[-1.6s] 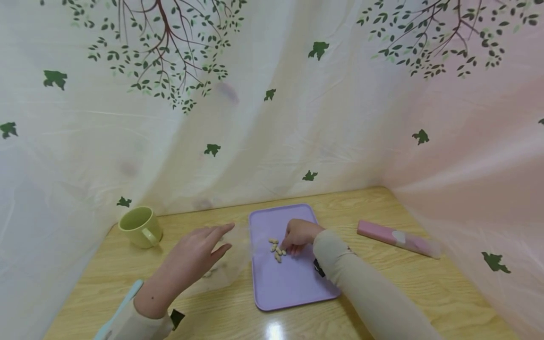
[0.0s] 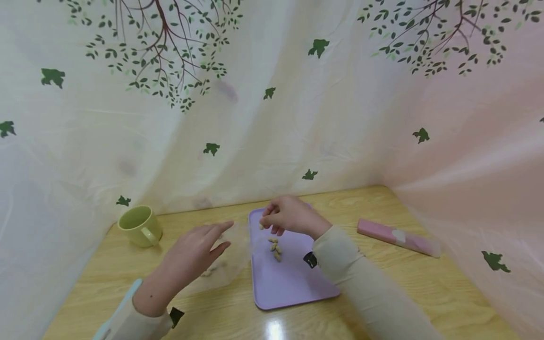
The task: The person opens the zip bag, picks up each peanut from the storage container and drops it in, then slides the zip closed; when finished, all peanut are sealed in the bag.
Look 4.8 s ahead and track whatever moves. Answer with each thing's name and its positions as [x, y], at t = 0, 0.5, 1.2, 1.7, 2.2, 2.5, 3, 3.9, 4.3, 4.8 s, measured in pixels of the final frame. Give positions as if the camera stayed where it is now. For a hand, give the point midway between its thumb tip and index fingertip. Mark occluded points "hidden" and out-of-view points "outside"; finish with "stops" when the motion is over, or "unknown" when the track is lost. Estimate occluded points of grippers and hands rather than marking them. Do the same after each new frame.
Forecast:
peanut in shell: [273, 240] [273, 240] [273, 240] [273, 240] [273, 240] [273, 240] [271, 240] [269, 215] [253, 222] [247, 226]
right hand: [262, 223] [256, 224] [252, 225] [269, 216] [276, 222] [275, 235] [275, 241] [270, 220] [257, 225] [251, 230]

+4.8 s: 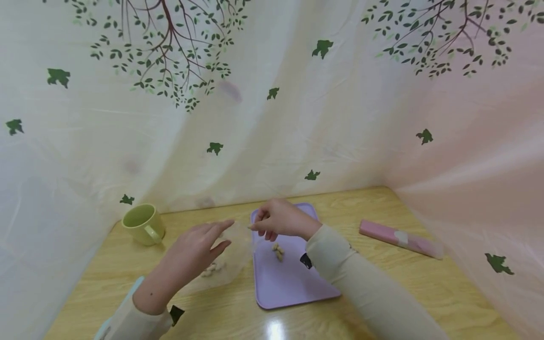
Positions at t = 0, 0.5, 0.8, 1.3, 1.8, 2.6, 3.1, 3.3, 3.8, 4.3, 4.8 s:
peanut in shell: [280, 251] [280, 251] [280, 251] [280, 251] [280, 251] [282, 251] [283, 244] [282, 234] [270, 220] [259, 225] [252, 241]
right hand: [254, 230] [260, 219] [268, 216] [279, 219] [282, 243] [282, 252] [284, 243] [282, 232] [269, 217] [259, 223] [255, 234]

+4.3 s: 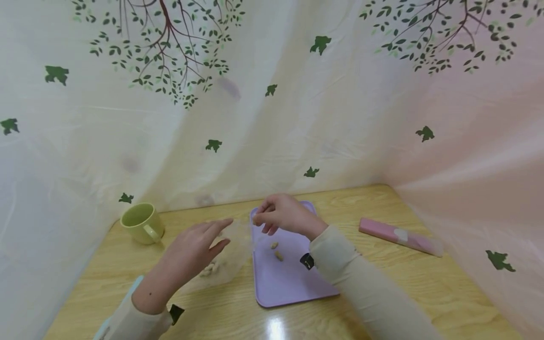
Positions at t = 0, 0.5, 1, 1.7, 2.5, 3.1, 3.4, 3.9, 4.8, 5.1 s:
peanut in shell: [255, 222] [248, 237] hidden hidden hidden hidden hidden hidden hidden hidden
peanut in shell: [275, 246] [275, 246] [275, 246] [275, 246] [271, 242] [273, 246] [274, 231] [262, 217] hidden hidden
right hand: [256, 220] [251, 231] [257, 219] [276, 222] [273, 242] [274, 244] [275, 227] [262, 212] [252, 222] [264, 212]

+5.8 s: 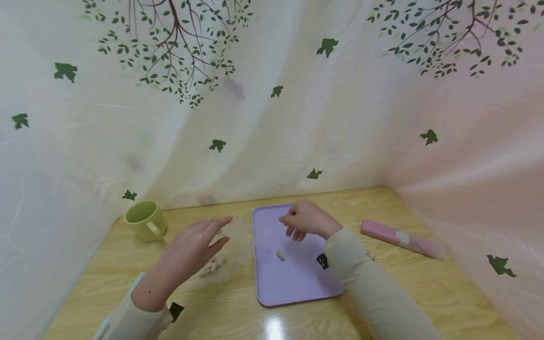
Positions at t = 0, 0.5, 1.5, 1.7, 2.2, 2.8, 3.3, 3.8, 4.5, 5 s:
clear zip bag: [225, 252] [224, 251] [222, 249] [222, 249] [222, 249] [225, 254] [225, 255] [223, 250] [217, 243] [213, 245]
peanut in shell: [280, 255] [280, 255] [276, 243] [274, 230] [258, 220] [250, 228] hidden hidden hidden hidden
left hand: [231, 230] [231, 230] [229, 227] [229, 227] [229, 228] [231, 232] [231, 232] [226, 225] [230, 211] [225, 222]
right hand: [283, 225] [281, 252] [277, 243] [276, 232] [260, 221] [252, 227] [258, 223] [252, 245] [241, 249] [237, 245]

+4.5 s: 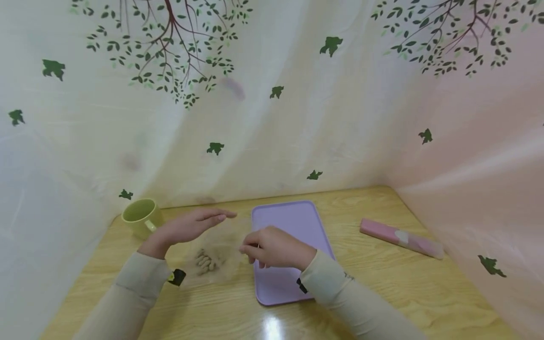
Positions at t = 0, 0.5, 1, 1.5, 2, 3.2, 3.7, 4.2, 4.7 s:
clear zip bag: [218, 249] [214, 252] [218, 257] [219, 264] [218, 262] [209, 245] [222, 245] [219, 247] [215, 251]
left hand: [230, 215] [226, 227] [223, 230] [225, 235] [219, 228] [170, 198] [188, 211] [182, 219] [179, 221]
right hand: [244, 255] [239, 251] [243, 250] [242, 251] [243, 247] [252, 225] [252, 224] [254, 216] [253, 220]

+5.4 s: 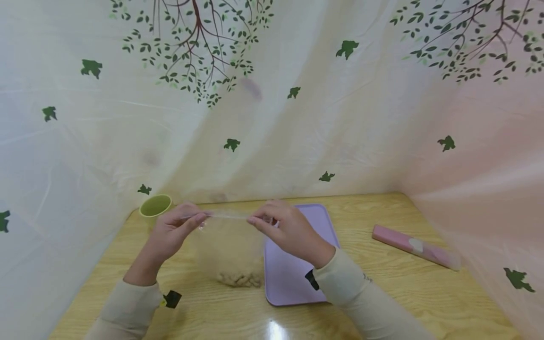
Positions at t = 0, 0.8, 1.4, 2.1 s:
left hand: [207, 219] [222, 226] [226, 229] [215, 200]
right hand: [250, 223] [239, 227] [239, 229] [260, 195]

